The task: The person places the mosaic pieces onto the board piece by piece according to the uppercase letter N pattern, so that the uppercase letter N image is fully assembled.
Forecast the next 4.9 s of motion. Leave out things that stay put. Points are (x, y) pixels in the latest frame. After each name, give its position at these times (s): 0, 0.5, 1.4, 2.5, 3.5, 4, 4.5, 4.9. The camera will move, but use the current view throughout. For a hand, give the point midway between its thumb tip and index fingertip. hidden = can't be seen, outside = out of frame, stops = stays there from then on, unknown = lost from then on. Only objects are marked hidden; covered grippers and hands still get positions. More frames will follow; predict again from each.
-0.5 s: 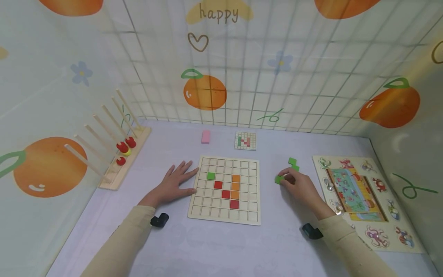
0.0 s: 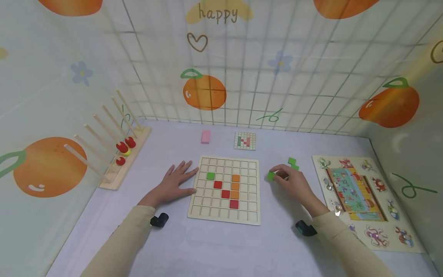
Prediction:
green square mosaic tile: (271, 176) (254, 175) (220, 181) (208, 184) stops
right hand: (271, 175) (252, 174) (219, 180) (207, 183) (208, 184) (217, 181) (234, 179) (247, 177)

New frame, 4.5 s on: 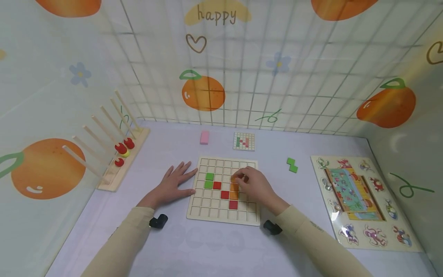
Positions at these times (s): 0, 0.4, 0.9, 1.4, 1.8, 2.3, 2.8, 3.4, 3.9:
green square mosaic tile: (293, 168) (293, 168) (293, 168) (294, 168) (293, 168) (279, 175) (270, 178) stops
right hand: (233, 179) (246, 178) (269, 173) (288, 168) (291, 167) (276, 173) (269, 178) stops

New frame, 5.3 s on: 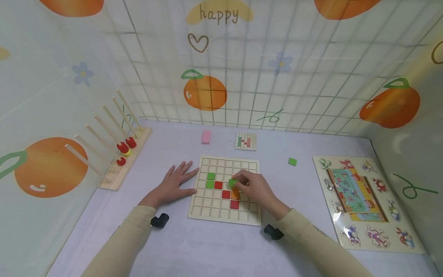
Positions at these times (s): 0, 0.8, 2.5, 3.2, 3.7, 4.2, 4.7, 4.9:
green square mosaic tile: (233, 183) (213, 189) (208, 193) stops
right hand: (232, 182) (213, 189) (208, 194) (211, 191) (224, 187) (240, 183) (258, 177) (266, 174)

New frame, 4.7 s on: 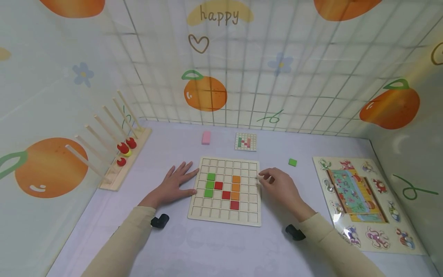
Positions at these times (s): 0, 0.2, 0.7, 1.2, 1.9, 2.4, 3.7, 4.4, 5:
green square mosaic tile: (293, 162) (293, 162) (293, 163) (293, 163) (290, 166) (278, 176) (269, 182) (267, 183) (265, 183)
right hand: (259, 178) (266, 175) (284, 166) (292, 163) (288, 166) (277, 176) (268, 183) stops

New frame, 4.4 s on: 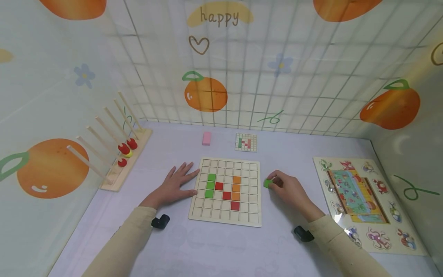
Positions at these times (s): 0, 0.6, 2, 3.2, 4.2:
green square mosaic tile: (267, 183) (266, 183) (234, 192) (207, 203) (207, 203)
right hand: (267, 182) (266, 182) (232, 191) (205, 202) (206, 204)

